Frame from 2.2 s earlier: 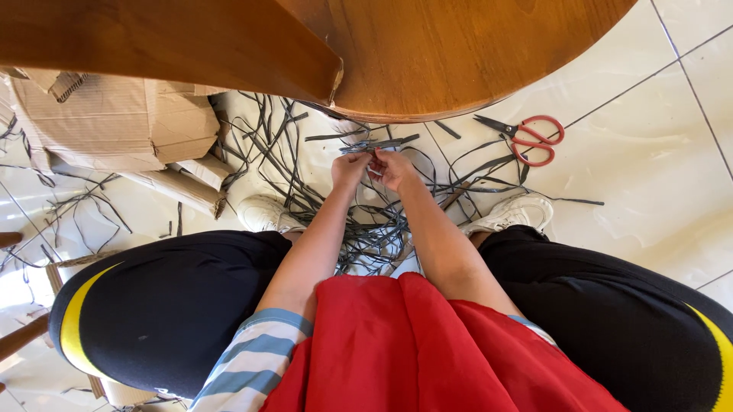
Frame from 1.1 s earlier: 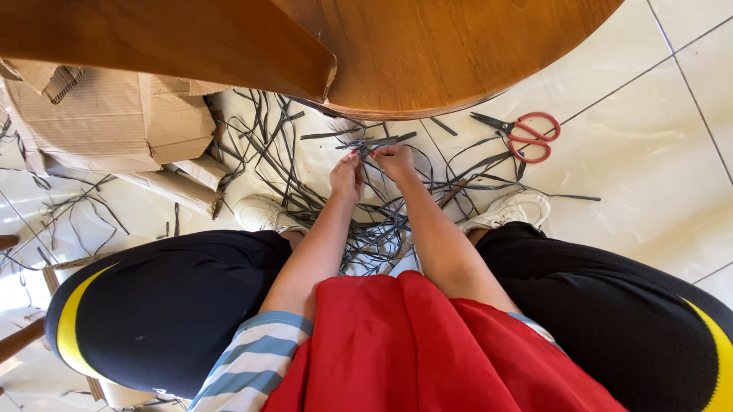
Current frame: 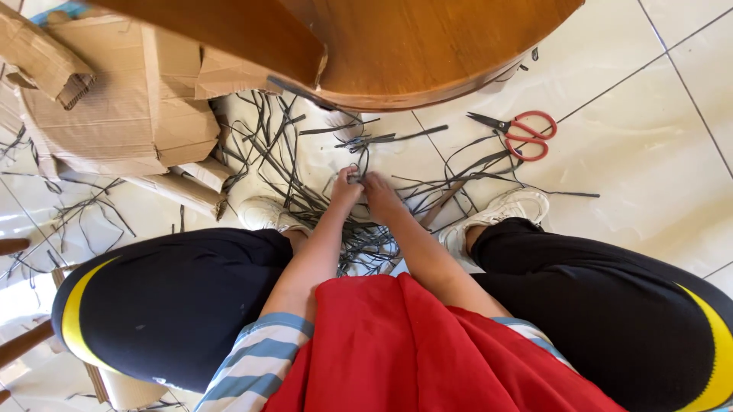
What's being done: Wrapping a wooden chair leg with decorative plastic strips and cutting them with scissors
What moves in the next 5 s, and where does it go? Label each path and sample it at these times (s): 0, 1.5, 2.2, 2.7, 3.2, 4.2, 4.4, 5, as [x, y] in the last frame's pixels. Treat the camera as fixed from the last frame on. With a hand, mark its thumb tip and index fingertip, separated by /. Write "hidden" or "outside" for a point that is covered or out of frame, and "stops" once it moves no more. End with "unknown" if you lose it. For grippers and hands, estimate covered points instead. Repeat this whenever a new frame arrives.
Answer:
round wooden chair: [395, 44] outside outside outside outside outside outside outside
left hand: [359, 186]/[354, 168] [213, 56]/[270, 62] [202, 64]/[301, 55] [233, 103]/[320, 76] [267, 133]/[344, 105] [283, 134]/[352, 113] [293, 130]/[353, 123] [344, 119]/[358, 87]
right hand: [370, 203]/[361, 182] [433, 155]/[443, 121] [484, 151]/[473, 108] [559, 135]/[517, 80] [604, 118]/[550, 68] [590, 104]/[549, 68] [597, 129]/[703, 161] [330, 177]/[366, 174]

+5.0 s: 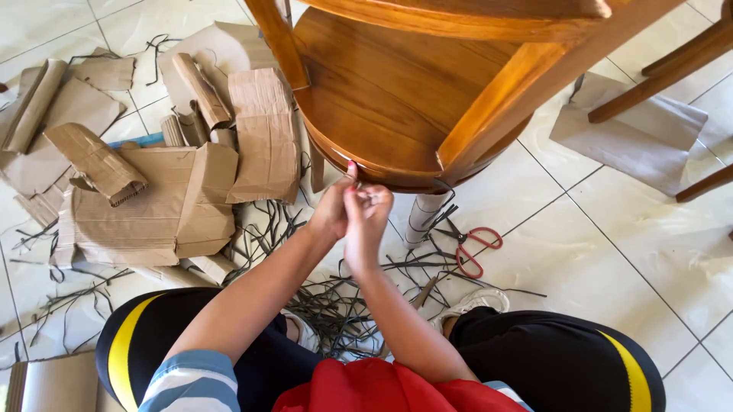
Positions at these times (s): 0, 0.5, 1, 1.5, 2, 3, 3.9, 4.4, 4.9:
round wooden chair: [407, 80] [399, 83] [409, 89] [417, 102] [419, 101] [409, 87] [402, 86] [404, 90] [406, 81]
left hand: [348, 173]/[355, 164] [342, 159]/[309, 156] [313, 90]/[275, 68] [330, 107]/[291, 105] [333, 101]/[310, 118] [332, 112]/[303, 128] [350, 123]/[308, 149] [360, 128]/[314, 152] [370, 161]/[321, 155]
right hand: [344, 189]/[365, 190] [385, 174]/[383, 172] [384, 183]/[387, 172] [392, 192]/[393, 182] [401, 193]/[402, 182] [417, 185]/[407, 179] [447, 175]/[426, 167] [458, 174]/[431, 167] [370, 206]/[370, 190]

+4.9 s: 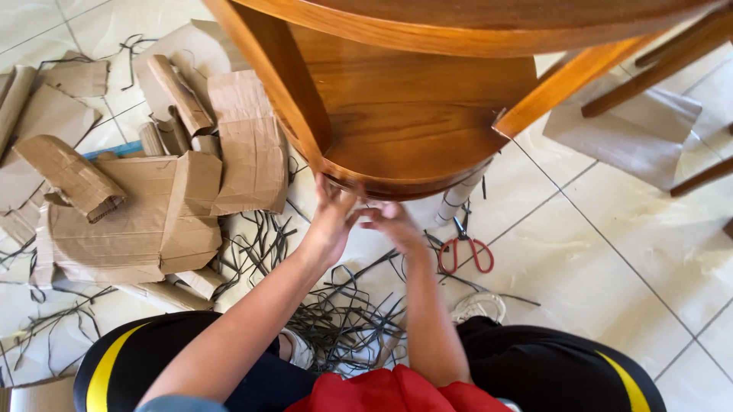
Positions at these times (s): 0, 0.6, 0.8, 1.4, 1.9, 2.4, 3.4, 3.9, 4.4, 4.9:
round wooden chair: [407, 86] [426, 83] [427, 90] [423, 104] [402, 79] [410, 78] [392, 69] [389, 77] [384, 87] [397, 82]
left hand: [369, 178]/[314, 166] [304, 142]/[297, 131] [287, 138]/[283, 155] [289, 128]/[325, 152] [280, 143]/[330, 161] [298, 145]/[344, 161] [297, 154]/[329, 151] [295, 148]/[326, 146] [275, 141]/[310, 145] [321, 161]/[314, 139]
right hand: [368, 212]/[367, 194] [380, 194]/[368, 188] [381, 197]/[365, 191] [406, 208]/[392, 197] [428, 187]/[409, 186] [457, 182]/[429, 173] [456, 172]/[439, 156] [461, 168]/[441, 153] [444, 167]/[423, 150] [397, 231]/[400, 227]

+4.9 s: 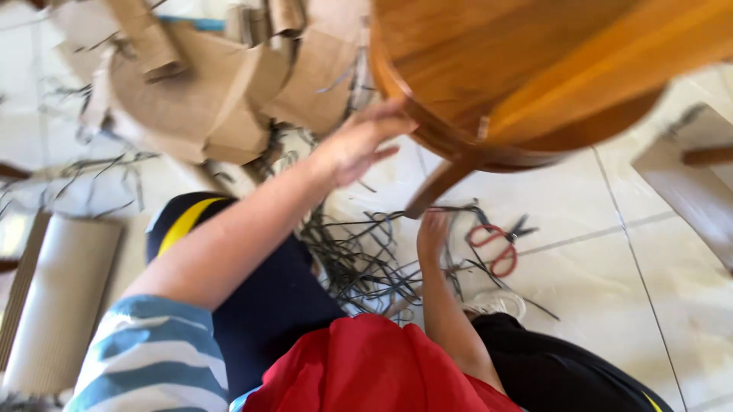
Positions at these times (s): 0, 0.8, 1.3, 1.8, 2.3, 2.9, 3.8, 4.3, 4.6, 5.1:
round wooden chair: [521, 69] [448, 118] stops
rolled cardboard sleeve: [197, 174] [197, 174] [197, 174] [65, 200] outside [158, 292] [439, 202] [394, 190] stops
wide blue-grey plastic strip: hidden hidden hidden hidden hidden hidden hidden hidden [346, 221] [360, 169]
left hand: [418, 126]/[408, 98] [288, 267]/[291, 240] [270, 220]/[264, 217] [230, 226]/[224, 228] [125, 185]/[110, 170] [366, 188]/[363, 206] [420, 206]/[401, 200] [318, 218]/[328, 201] [324, 226]/[334, 206] [327, 190]/[363, 156]
right hand: [427, 214]/[432, 211] [430, 278]/[431, 278] [385, 261]/[392, 255] [294, 248]/[318, 242] [399, 264]/[398, 264] [371, 241]/[378, 192] [406, 206]/[437, 194] [383, 254]/[395, 247] [356, 268]/[360, 253] [367, 191]/[355, 186]

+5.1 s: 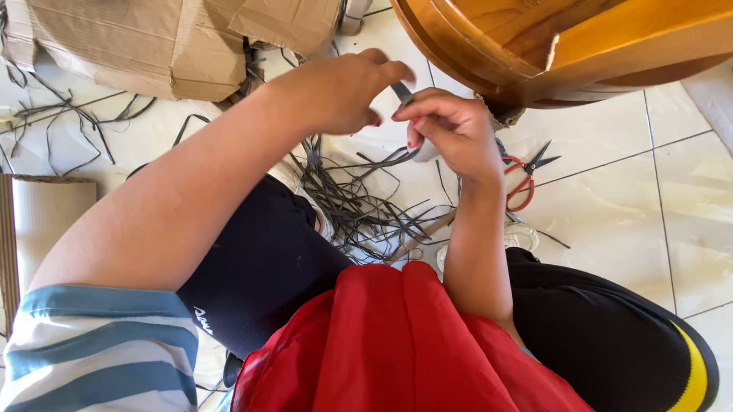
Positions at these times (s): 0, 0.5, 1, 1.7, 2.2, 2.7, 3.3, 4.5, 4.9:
wide blue-grey plastic strip: [403, 97] [413, 98] [541, 126] [516, 116] [710, 117] [610, 32] [439, 24] stops
thin dark plastic strip: hidden hidden hidden hidden hidden hidden hidden [352, 131] [374, 82]
left hand: [364, 124]/[407, 80] [320, 64]/[336, 83] [352, 117]/[358, 104] [458, 148]/[445, 168] [441, 104]/[460, 69] [542, 44]/[576, 54] [276, 99]/[279, 52] [312, 149]/[323, 115] [321, 137]/[329, 100]
right hand: [414, 124]/[401, 118] [500, 146]/[486, 138] [568, 153]/[560, 135] [572, 113]/[576, 113] outside [704, 76]/[706, 90] [594, 176]/[603, 154] [357, 128]/[354, 101] [392, 90]/[383, 54]

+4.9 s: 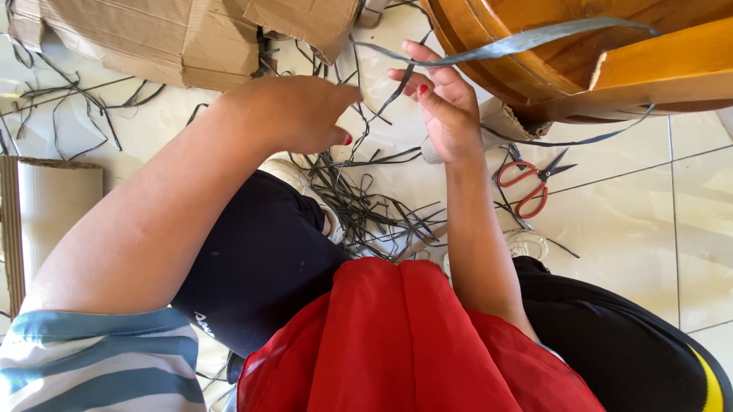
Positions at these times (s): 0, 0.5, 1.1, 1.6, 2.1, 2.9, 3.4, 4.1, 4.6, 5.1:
thin dark plastic strip: [401, 82] [369, 39] [371, 90] [378, 94] [407, 122] [466, 153] [450, 162] [465, 152] [478, 135] [455, 123]
left hand: [342, 138]/[351, 99] [368, 60]/[362, 60] [336, 76]/[325, 18] [355, 77]/[365, 85] [330, 86]/[327, 96] [369, 125]/[366, 135] [383, 140]/[389, 142] [432, 153]/[442, 134] [453, 125]/[431, 92] [438, 130]/[436, 102]
right hand: [419, 91]/[412, 53] [376, 129]/[375, 117] [393, 100]/[391, 93] [404, 112]/[385, 75] [482, 157]/[474, 163] [575, 168]/[572, 157] [507, 181]/[507, 167] [475, 173]/[479, 181] [515, 150]/[513, 147] [481, 134]/[475, 134]

